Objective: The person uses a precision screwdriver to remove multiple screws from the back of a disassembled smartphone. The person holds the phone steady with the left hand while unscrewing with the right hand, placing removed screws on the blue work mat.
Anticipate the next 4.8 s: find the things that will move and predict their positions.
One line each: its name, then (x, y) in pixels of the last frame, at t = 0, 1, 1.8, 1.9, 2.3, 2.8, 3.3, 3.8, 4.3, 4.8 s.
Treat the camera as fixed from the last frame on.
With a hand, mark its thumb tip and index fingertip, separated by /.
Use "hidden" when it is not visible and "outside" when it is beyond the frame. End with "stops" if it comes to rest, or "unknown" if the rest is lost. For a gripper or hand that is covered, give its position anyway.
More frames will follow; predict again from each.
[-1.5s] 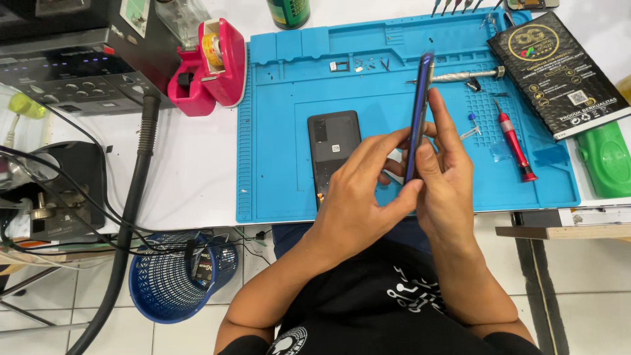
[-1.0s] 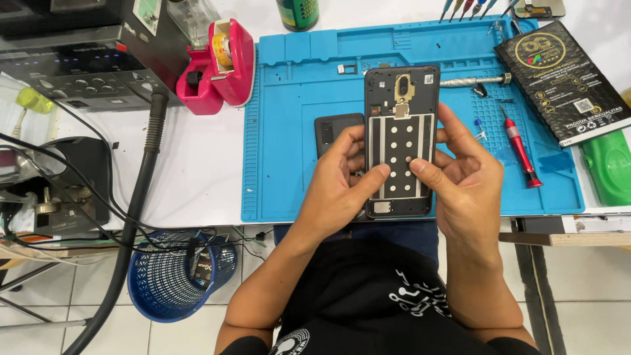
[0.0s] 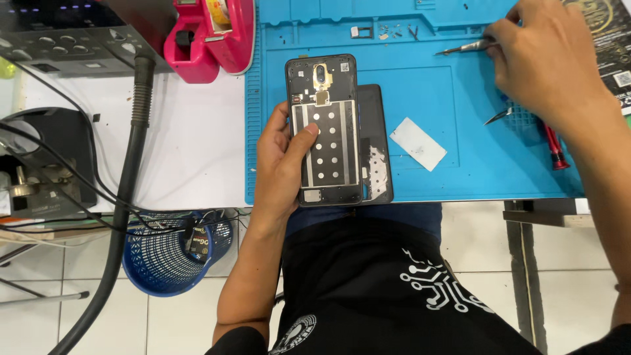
blue smartphone with exposed internals: (324, 131) (318, 134) (388, 134) (388, 133) (386, 135) (388, 138) (383, 137) (379, 137) stops
silver precision screwdriver: (485, 44) (442, 46) (496, 119) (494, 120) (493, 126) (494, 133) (490, 134) (483, 121) stops
left hand: (314, 125)/(312, 103) (308, 127)/(290, 82) (398, 130)/(408, 118) (396, 128)/(403, 127) (400, 136)/(401, 137) (401, 144)/(401, 147) (407, 153)/(403, 119) (386, 149)/(392, 146) stops
right hand: (493, 42)/(498, 32) (444, 45)/(441, 45) (513, 115)/(512, 105) (506, 117)/(503, 108) (505, 122)/(502, 114) (508, 128)/(496, 121) (508, 140)/(495, 124) (498, 133)/(486, 126) (484, 131)/(482, 116) (468, 125)/(524, 132)

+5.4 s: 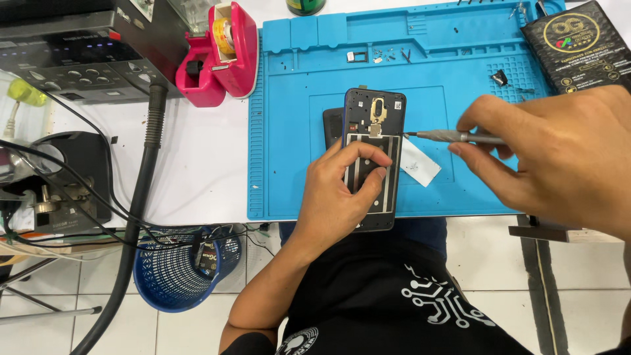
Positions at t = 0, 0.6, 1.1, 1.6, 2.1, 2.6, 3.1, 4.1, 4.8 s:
blue smartphone with exposed internals: (371, 159) (369, 158) (369, 160) (370, 161) (326, 148) (328, 151) (330, 151) (368, 152) (374, 151)
silver precision screwdriver: (471, 137) (470, 135) (468, 138) (469, 141) (460, 61) (446, 51) (452, 54) (461, 157) (460, 165)
left hand: (381, 169)/(386, 166) (377, 167)/(383, 163) (379, 167)/(384, 164) (379, 172)/(386, 165) (330, 148)/(334, 141) (333, 150)/(338, 146) (334, 149)/(339, 146) (372, 149)/(373, 154) (376, 148)/(379, 149)
right hand: (454, 141)/(479, 129) (440, 160)/(447, 107) (440, 144)/(474, 130) (439, 148)/(471, 133) (455, 66)/(455, 59) (437, 56)/(436, 51) (449, 58)/(449, 50) (461, 167)/(463, 152) (462, 170)/(462, 155)

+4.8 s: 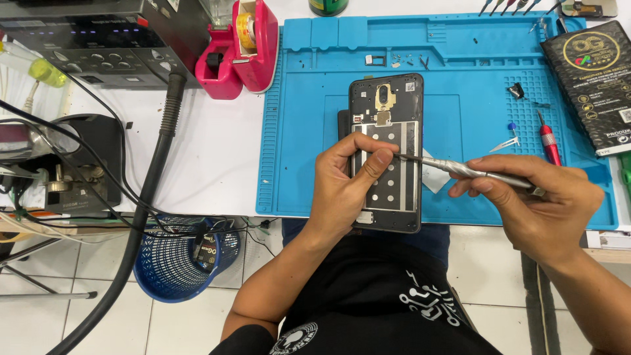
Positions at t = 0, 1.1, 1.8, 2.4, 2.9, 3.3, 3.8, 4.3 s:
blue smartphone with exposed internals: (386, 153) (390, 158) (396, 161) (396, 164) stops
silver precision screwdriver: (471, 173) (473, 154) (488, 158) (484, 154) (484, 157) (479, 157) (476, 156) (473, 162)
left hand: (389, 151)/(392, 152) (405, 164)/(404, 168) (411, 170)/(410, 173) stops
right hand: (472, 178)/(473, 164) (486, 168)/(472, 155) (467, 185)/(491, 143) (477, 166)/(510, 162) (459, 191)/(495, 154) (449, 191)/(480, 140) (459, 157)/(478, 152) (448, 169)/(479, 163)

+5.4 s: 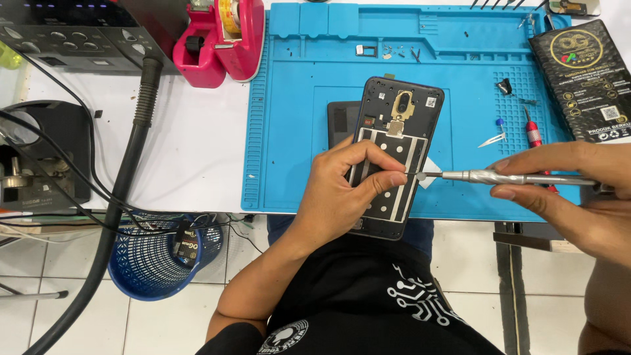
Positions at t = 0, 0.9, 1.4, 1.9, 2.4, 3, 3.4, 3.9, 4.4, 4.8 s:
blue smartphone with exposed internals: (392, 158) (397, 155) (395, 153) (396, 156) (399, 160) (395, 162) (389, 161) (389, 165) (336, 150) (339, 152)
silver precision screwdriver: (506, 178) (499, 175) (522, 127) (531, 129) (521, 127) (518, 129) (512, 133) (507, 133) (469, 51) (467, 45)
left hand: (405, 175)/(398, 176) (410, 169)/(405, 167) (405, 165)/(415, 153) (403, 172)/(416, 160) (403, 175)/(418, 164) (400, 177)/(414, 166) (395, 176)/(409, 165) (394, 180)/(408, 168) (343, 152)/(349, 143) (345, 152)/(353, 143)
right hand: (500, 193)/(498, 170) (493, 186)/(492, 162) (545, 149)/(538, 131) (536, 140)/(545, 113) (537, 131)/(563, 157) (529, 132)/(546, 150) (500, 158)/(529, 144) (492, 151)/(511, 127) (469, 55)/(464, 47) (469, 46)/(465, 41)

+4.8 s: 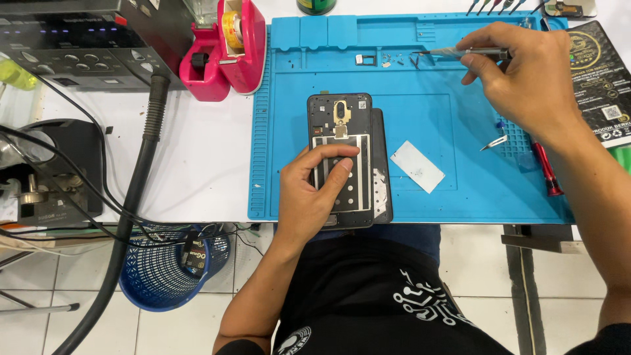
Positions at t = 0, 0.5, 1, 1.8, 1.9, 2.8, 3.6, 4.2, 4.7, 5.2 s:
blue smartphone with exposed internals: (341, 161) (370, 154) (385, 162) (388, 166) (388, 167) (392, 169) (407, 181) (408, 186) stops
silver precision screwdriver: (463, 52) (490, 137) (487, 157) (497, 157) (497, 159) (501, 167) (495, 173) (495, 172) (495, 176) (492, 178)
left hand: (347, 161)/(354, 151) (385, 161)/(386, 146) (391, 167)/(393, 175) (392, 169)/(399, 173) (393, 171)/(399, 177) (405, 184)/(409, 158) (403, 194)/(429, 178) (408, 198)/(431, 182) (410, 202)/(433, 185) (410, 203)/(432, 186)
right hand: (466, 54)/(461, 49) (501, 139)/(490, 124) (496, 162)/(481, 149) (507, 163)/(492, 147) (507, 164)/(492, 151) (515, 176)/(503, 160) (487, 206)/(507, 160) (509, 183)/(525, 188) (493, 197)/(495, 172) (476, 196)/(498, 177)

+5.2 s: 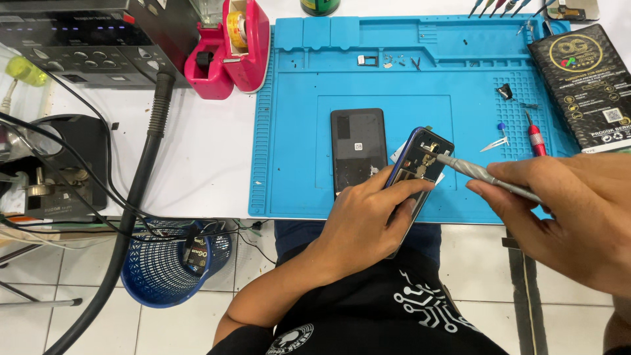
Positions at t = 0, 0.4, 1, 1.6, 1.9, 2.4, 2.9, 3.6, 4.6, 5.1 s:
blue smartphone with exposed internals: (409, 188) (361, 165) (347, 164) (341, 163) (343, 164) (345, 167) (345, 167) (341, 166) (357, 173) (353, 174)
silver precision screwdriver: (490, 177) (498, 84) (462, 57) (438, 138) (429, 148) (431, 148) (430, 150) (423, 157) (395, 123) (408, 112)
left hand: (410, 201)/(431, 185) (366, 171)/(381, 154) (352, 167)/(361, 165) (356, 164)/(355, 154) (352, 163)/(354, 162) (341, 160)/(352, 175) (351, 166)/(355, 169) (345, 165)/(351, 169) (358, 179)/(371, 164) (354, 178)/(368, 163)
right hand: (474, 194)/(496, 176) (494, 91)/(493, 76) (464, 58)/(462, 53) (436, 143)/(429, 133) (430, 155)/(425, 148) (436, 154)/(429, 147) (435, 154)/(430, 147) (431, 159)/(419, 152) (418, 127)/(399, 125) (387, 142)/(451, 112)

